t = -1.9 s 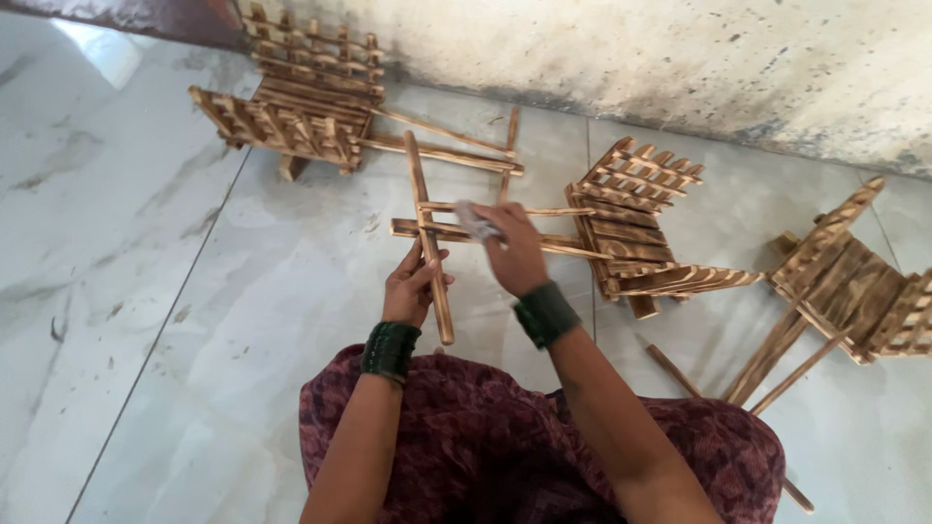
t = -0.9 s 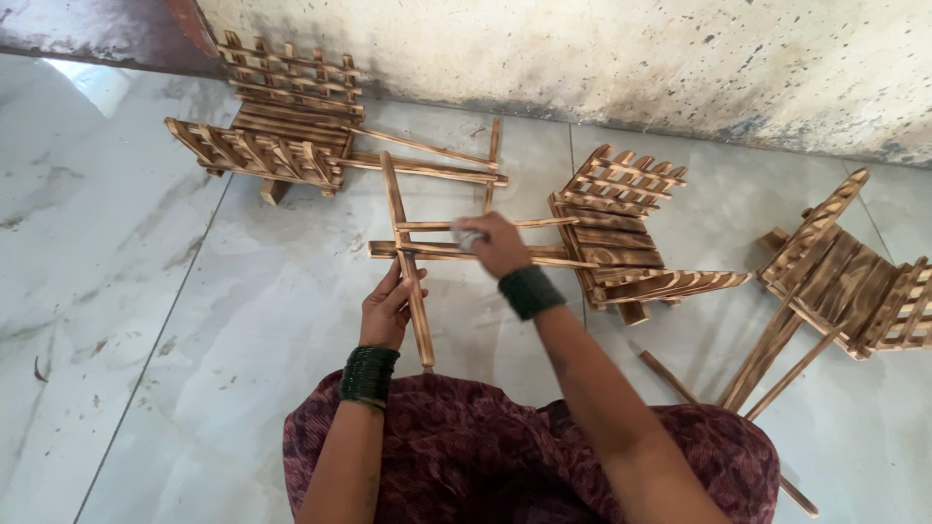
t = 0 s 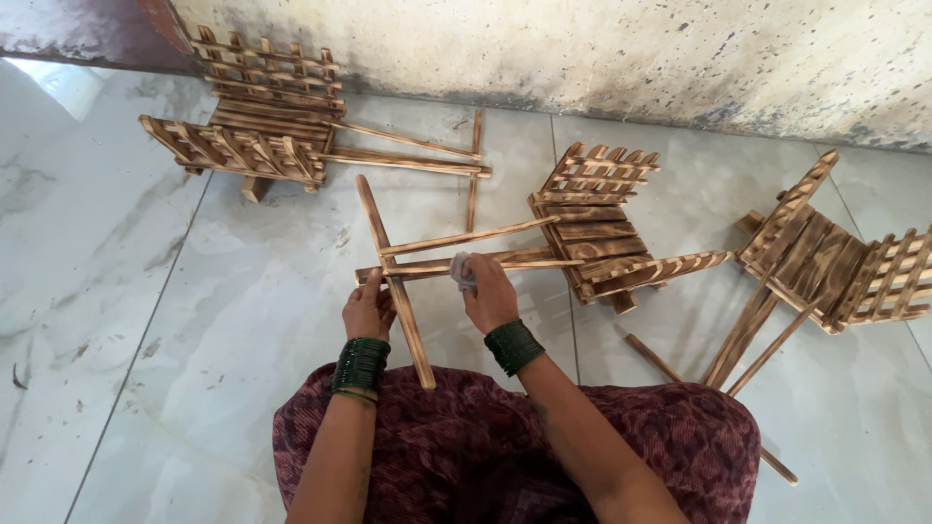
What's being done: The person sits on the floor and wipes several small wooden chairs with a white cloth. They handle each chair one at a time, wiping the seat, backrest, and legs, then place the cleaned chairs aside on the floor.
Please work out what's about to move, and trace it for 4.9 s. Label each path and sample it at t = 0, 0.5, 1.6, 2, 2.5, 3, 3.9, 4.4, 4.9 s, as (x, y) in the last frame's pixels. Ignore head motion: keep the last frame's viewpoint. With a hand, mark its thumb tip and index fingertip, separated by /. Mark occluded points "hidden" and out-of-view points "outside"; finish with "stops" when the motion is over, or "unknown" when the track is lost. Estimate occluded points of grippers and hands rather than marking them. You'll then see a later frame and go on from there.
small wooden cart-shaped chair with lattice sides: (582, 237) (585, 239) (568, 212) (570, 207) (582, 214) (575, 212) stops
small white cloth: (463, 271) (547, 307) (519, 276) (564, 293) (509, 325) (578, 384) (426, 278) (388, 255) (503, 314)
left hand: (375, 262)/(382, 274) (384, 268)/(386, 278) (405, 312)/(408, 317) (421, 308)/(430, 300) (450, 343)/(461, 314) (433, 319)/(445, 295) (448, 335)/(461, 315) (449, 332)/(461, 309) (446, 327)/(456, 299)
right hand: (469, 288)/(469, 272) (538, 301)/(557, 285) (512, 264)/(513, 250) (566, 298)/(569, 274) (512, 337)/(503, 315) (596, 395)/(557, 375) (443, 272)/(415, 278) (394, 248)/(385, 260) (526, 323)/(494, 324)

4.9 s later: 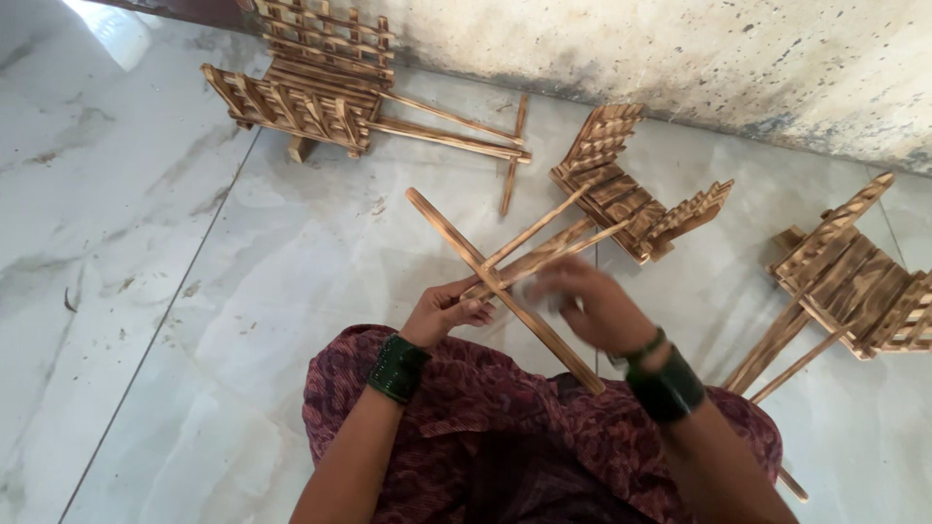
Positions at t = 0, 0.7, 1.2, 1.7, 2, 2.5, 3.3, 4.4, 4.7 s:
small wooden cart-shaped chair with lattice sides: (615, 199) (622, 207) (624, 202) (622, 202) (621, 204) (622, 206) (613, 201) (572, 219) (571, 218)
small white cloth: (536, 293) (561, 292) (589, 246) (537, 295) (498, 332) (467, 348) (531, 259) (493, 248) (428, 226)
left hand: (476, 301)/(487, 276) (483, 323)/(499, 300) (482, 332)/(499, 304) (472, 315)/(483, 286) (477, 314)/(486, 282) (453, 281)/(488, 281) (457, 282)/(459, 259) (323, 269)/(348, 236) (321, 269)/(347, 237)
right hand: (558, 304)/(527, 301) (562, 290)/(570, 270) (597, 241)/(600, 228) (538, 307)/(535, 286) (495, 343)/(498, 316) (487, 366)/(468, 343) (547, 266)/(527, 247) (495, 252)/(484, 241) (440, 235)/(418, 220)

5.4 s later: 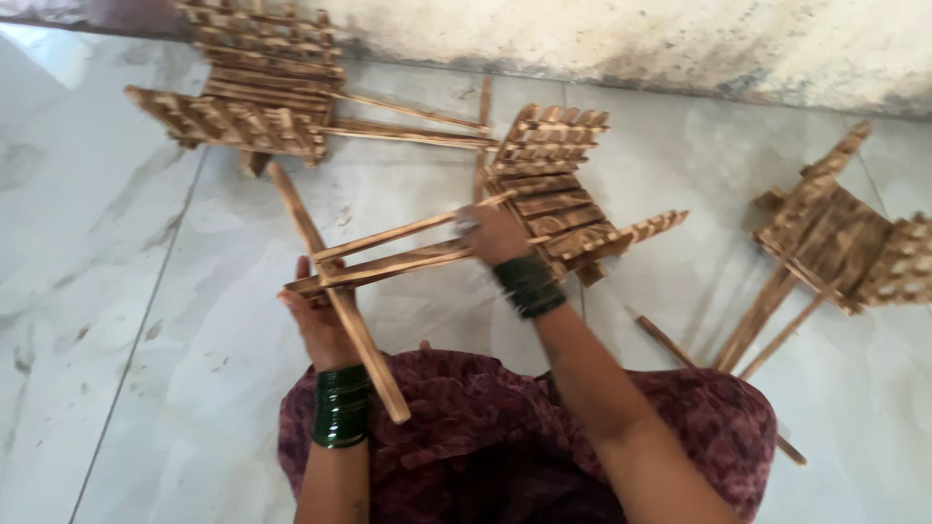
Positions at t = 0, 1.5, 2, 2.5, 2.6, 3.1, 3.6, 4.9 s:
small white cloth: (466, 226) (581, 278) (602, 273) (646, 243) (646, 243) (644, 248) (642, 240) (666, 236)
right hand: (456, 235)/(455, 216) (584, 283)/(585, 263) (614, 278)/(610, 261) (624, 241)/(637, 246) (625, 239)/(636, 246) (638, 246)/(643, 250) (626, 236)/(637, 240) (658, 236)/(666, 232)

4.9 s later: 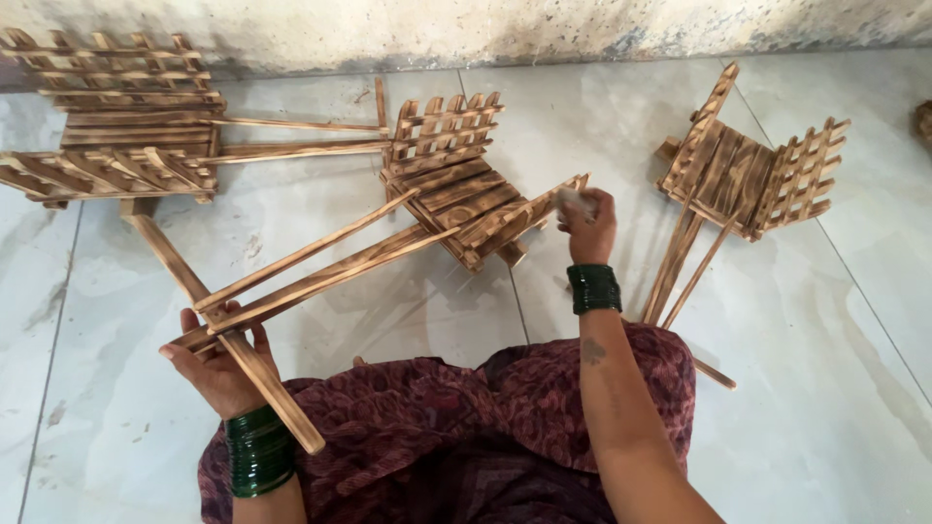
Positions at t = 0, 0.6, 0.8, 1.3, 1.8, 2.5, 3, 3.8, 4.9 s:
small wooden cart-shaped chair with lattice sides: (456, 199) (455, 199) (454, 199) (454, 199) (446, 238) (443, 257) stops
small white cloth: (574, 204) (582, 195) (585, 193) (578, 190) (534, 168) (455, 128) (416, 143) (394, 166) (293, 268)
left hand: (161, 353)/(188, 312) (157, 353)/(187, 316) (155, 354)/(184, 317) (149, 358)/(184, 298) (216, 344)/(120, 315) (210, 337)/(136, 347) (215, 335)/(143, 346) (224, 327)/(158, 341) (218, 321)/(170, 316)
right hand: (567, 205)/(573, 200) (564, 222)/(566, 218) (581, 193)/(585, 184) (562, 192)/(569, 174) (574, 252)/(575, 251) (458, 137)/(450, 120) (429, 145)/(415, 146) (414, 185)/(398, 187) (308, 277)/(287, 268)

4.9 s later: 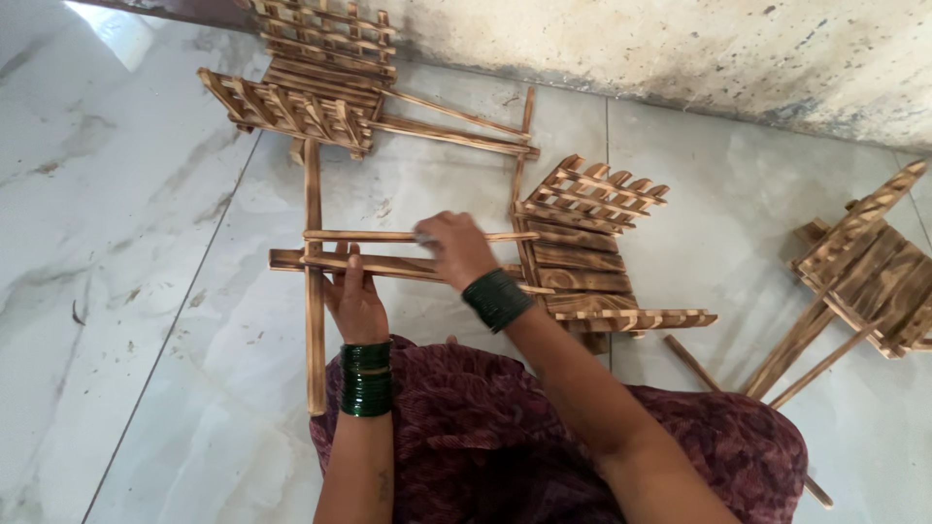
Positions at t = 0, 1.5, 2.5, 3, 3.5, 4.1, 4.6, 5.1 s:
small wooden cart-shaped chair with lattice sides: (562, 262) (570, 268) (571, 269) (576, 271) (568, 267) (587, 268) (594, 251) (624, 226)
small white cloth: (425, 237) (506, 300) (447, 279) (514, 240) (416, 255) (620, 331) (615, 298) (652, 265)
left hand: (354, 263)/(316, 247) (327, 266)/(329, 241) (326, 266)/(327, 240) (330, 267)/(327, 241) (327, 269)/(325, 245) (326, 264)/(317, 248) (361, 258)/(340, 238) (417, 287)/(402, 260)
right hand: (435, 249)/(422, 235) (509, 309)/(499, 297) (456, 286)/(440, 280) (515, 243)/(514, 235) (422, 260)/(409, 255) (613, 341)/(631, 294) (602, 298)/(614, 281) (641, 270)/(653, 251)

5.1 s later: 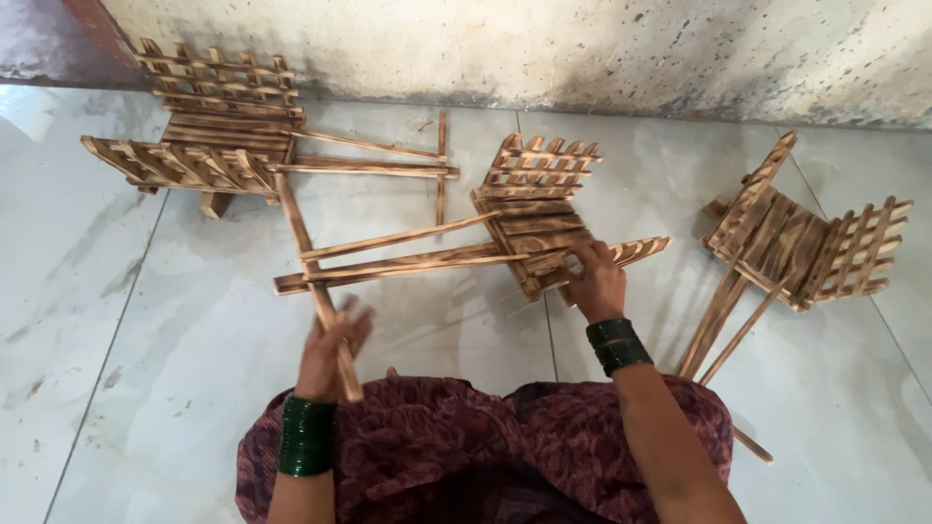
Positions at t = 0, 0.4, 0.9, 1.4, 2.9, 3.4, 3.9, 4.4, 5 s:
small wooden cart-shaped chair with lattice sides: (533, 233) (551, 198) (552, 152) (549, 136) stops
small wooden cart-shaped chair with lattice sides: (776, 246) (776, 246) (776, 246) (776, 246) (771, 246) (721, 255) (626, 275) (591, 271) (557, 271)
small white cloth: (574, 263) (581, 225) (563, 164) (533, 157) (703, 353) (591, 268) (427, 271) hidden hidden
left hand: (347, 325)/(330, 300) (370, 305)/(358, 287) (388, 311)/(393, 302) (399, 322)/(407, 309) (387, 328)/(395, 315) (395, 326)/(404, 313) (404, 326)/(420, 318) (388, 302)/(395, 287) (308, 290)/(318, 266)
right hand: (565, 270)/(572, 251) (578, 231)/(580, 211) (559, 169)/(565, 149) (536, 161)/(537, 143) (698, 349)/(694, 330) (583, 281)/(592, 254) (414, 282)/(428, 247) (648, 309)/(647, 262) (632, 328)/(615, 306)

